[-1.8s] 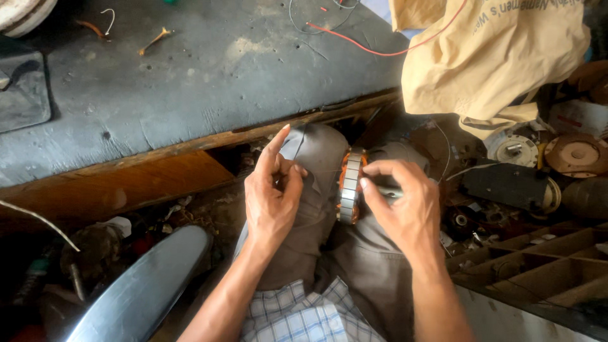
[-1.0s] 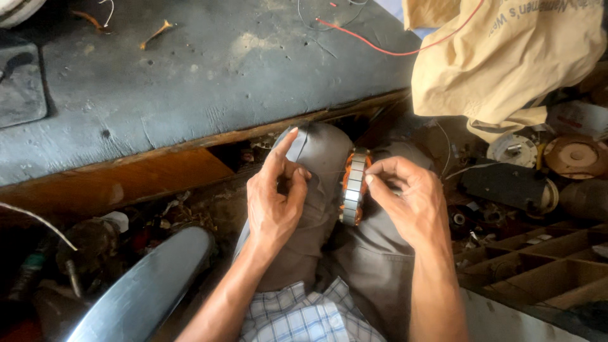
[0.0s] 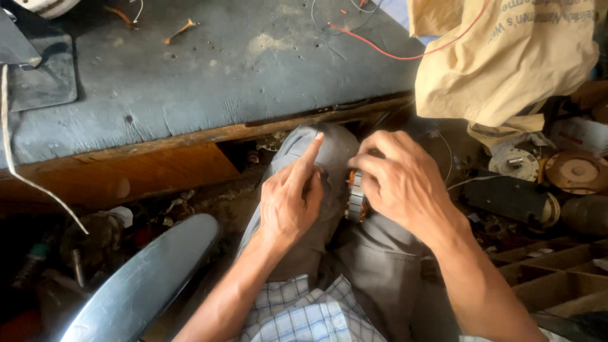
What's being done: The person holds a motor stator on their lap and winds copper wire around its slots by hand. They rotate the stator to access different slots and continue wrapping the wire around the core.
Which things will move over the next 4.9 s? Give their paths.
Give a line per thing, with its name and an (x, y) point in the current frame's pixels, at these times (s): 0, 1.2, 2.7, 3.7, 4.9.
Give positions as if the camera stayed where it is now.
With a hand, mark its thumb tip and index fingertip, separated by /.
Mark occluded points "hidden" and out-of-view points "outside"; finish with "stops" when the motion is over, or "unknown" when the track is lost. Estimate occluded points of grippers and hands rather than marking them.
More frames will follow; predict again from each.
left hand: (314, 174)/(316, 134) (340, 184)/(342, 135) (339, 166)/(340, 118) (312, 168)/(302, 123) (345, 188)/(348, 137)
right hand: (365, 174)/(354, 163) (371, 192)/(373, 180) (374, 174)/(374, 161) (356, 187)/(353, 175) (372, 191)/(370, 186)

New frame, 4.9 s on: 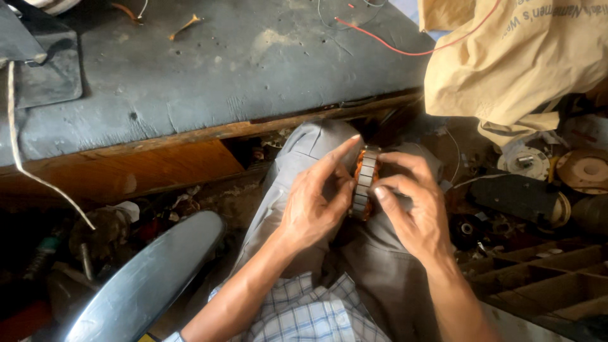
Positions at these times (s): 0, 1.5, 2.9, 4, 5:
left hand: (350, 186)/(354, 134) (359, 164)/(360, 119) (341, 168)/(345, 130) (338, 168)/(346, 133) (307, 199)/(305, 143)
right hand: (378, 190)/(376, 184) (383, 179)/(380, 178) (389, 170)/(389, 159) (352, 231)/(362, 140) (352, 237)/(372, 145)

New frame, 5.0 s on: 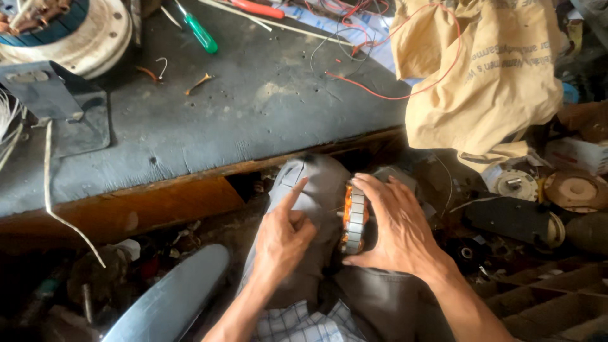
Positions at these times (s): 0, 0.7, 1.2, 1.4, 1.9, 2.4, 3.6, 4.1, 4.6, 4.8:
motor stator with copper windings: (355, 219) (343, 224) (342, 227) (344, 226) (344, 227) (348, 220) (356, 214) (368, 212) (358, 213) (359, 214)
thin copper wire: hidden hidden hidden hidden hidden hidden hidden (332, 217) (322, 214) (314, 219)
left hand: (305, 227)/(303, 177) (301, 226)/(298, 175) (301, 226)/(298, 176) (301, 227)/(299, 176) (302, 229)/(299, 179) (294, 230)/(295, 180) (298, 229)/(295, 177) (310, 228)/(308, 182) (297, 225)/(293, 178) (284, 225)/(277, 178)
right hand: (347, 262)/(360, 178) (357, 243)/(337, 218) (357, 239)/(333, 219) (356, 235)/(336, 221) (359, 238)/(342, 226) (374, 206)/(367, 195) (344, 251)/(365, 172) (363, 252)/(374, 173) (348, 257)/(364, 175) (351, 257)/(365, 177)

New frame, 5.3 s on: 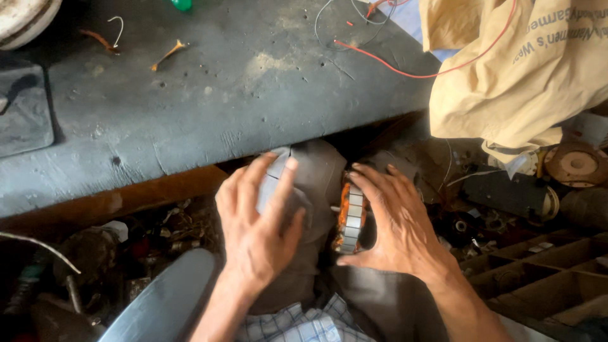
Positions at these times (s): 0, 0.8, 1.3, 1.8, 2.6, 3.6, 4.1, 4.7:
motor stator with copper windings: (351, 215) (350, 213) (346, 213) (344, 212) (345, 211) (342, 212) (337, 213) (335, 216)
left hand: (294, 210)/(287, 164) (337, 217)/(340, 169) (332, 214)/(334, 166) (324, 208)/(319, 156) (322, 207)/(304, 154) (310, 242)/(333, 211) (313, 230)/(320, 184) (311, 238)/(311, 185)
right hand: (340, 262)/(357, 171) (354, 231)/(362, 209) (354, 222)/(361, 216) (360, 217)/(364, 206) (359, 217)/(367, 211) (354, 223)/(356, 197) (341, 233)/(336, 214) (329, 242)/(329, 218)

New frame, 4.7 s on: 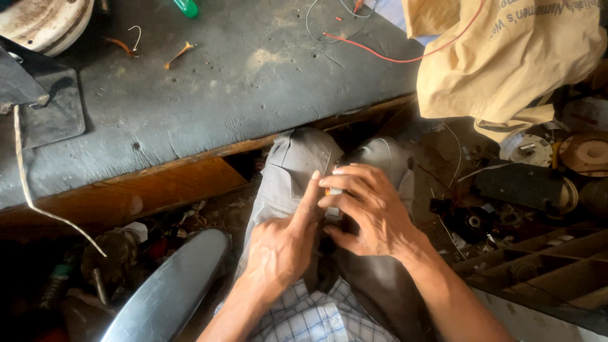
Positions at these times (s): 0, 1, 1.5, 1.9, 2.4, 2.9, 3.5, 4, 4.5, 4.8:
left hand: (312, 223)/(309, 172) (315, 217)/(316, 167) (318, 209)/(315, 166) (327, 193)/(323, 151) (316, 193)/(299, 139) (297, 213)/(279, 158) (296, 222)/(295, 173) (318, 236)/(311, 176) (328, 210)/(287, 128) (326, 214)/(295, 126)
right hand: (329, 226)/(327, 202) (343, 230)/(352, 219) (355, 207)/(360, 202) (352, 202)/(357, 197) (354, 199)/(354, 186) (316, 218)/(317, 202) (313, 225)/(311, 215) (325, 224)/(327, 212) (342, 195)/(338, 183) (340, 189)/(335, 182)

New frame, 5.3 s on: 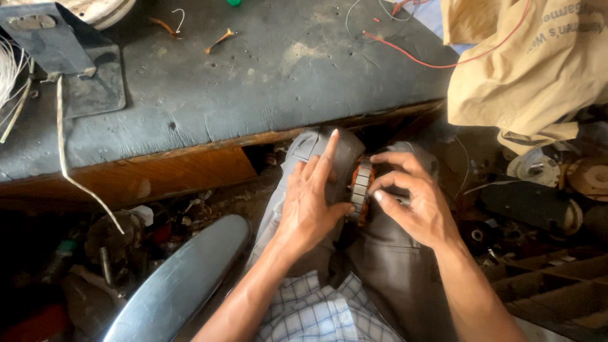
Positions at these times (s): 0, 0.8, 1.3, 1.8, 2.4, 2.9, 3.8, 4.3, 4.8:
motor stator with copper windings: (361, 190) (360, 190) (362, 191) (362, 194) (362, 197) (350, 199) (354, 210) stops
left hand: (347, 213)/(332, 131) (348, 214)/(347, 149) (350, 217)/(340, 149) (353, 198)/(344, 146) (356, 195)/(347, 130) (338, 201)/(349, 155) (344, 195)/(354, 149) (341, 188)/(350, 141) (331, 191)/(358, 144)
right hand: (376, 196)/(372, 189) (374, 195)/(370, 189) (379, 186)/(382, 182) (373, 184)/(380, 181) (372, 188)/(378, 185) (358, 202)/(361, 193) (370, 210)/(375, 203) (371, 202)/(376, 197) (369, 201)/(374, 194)

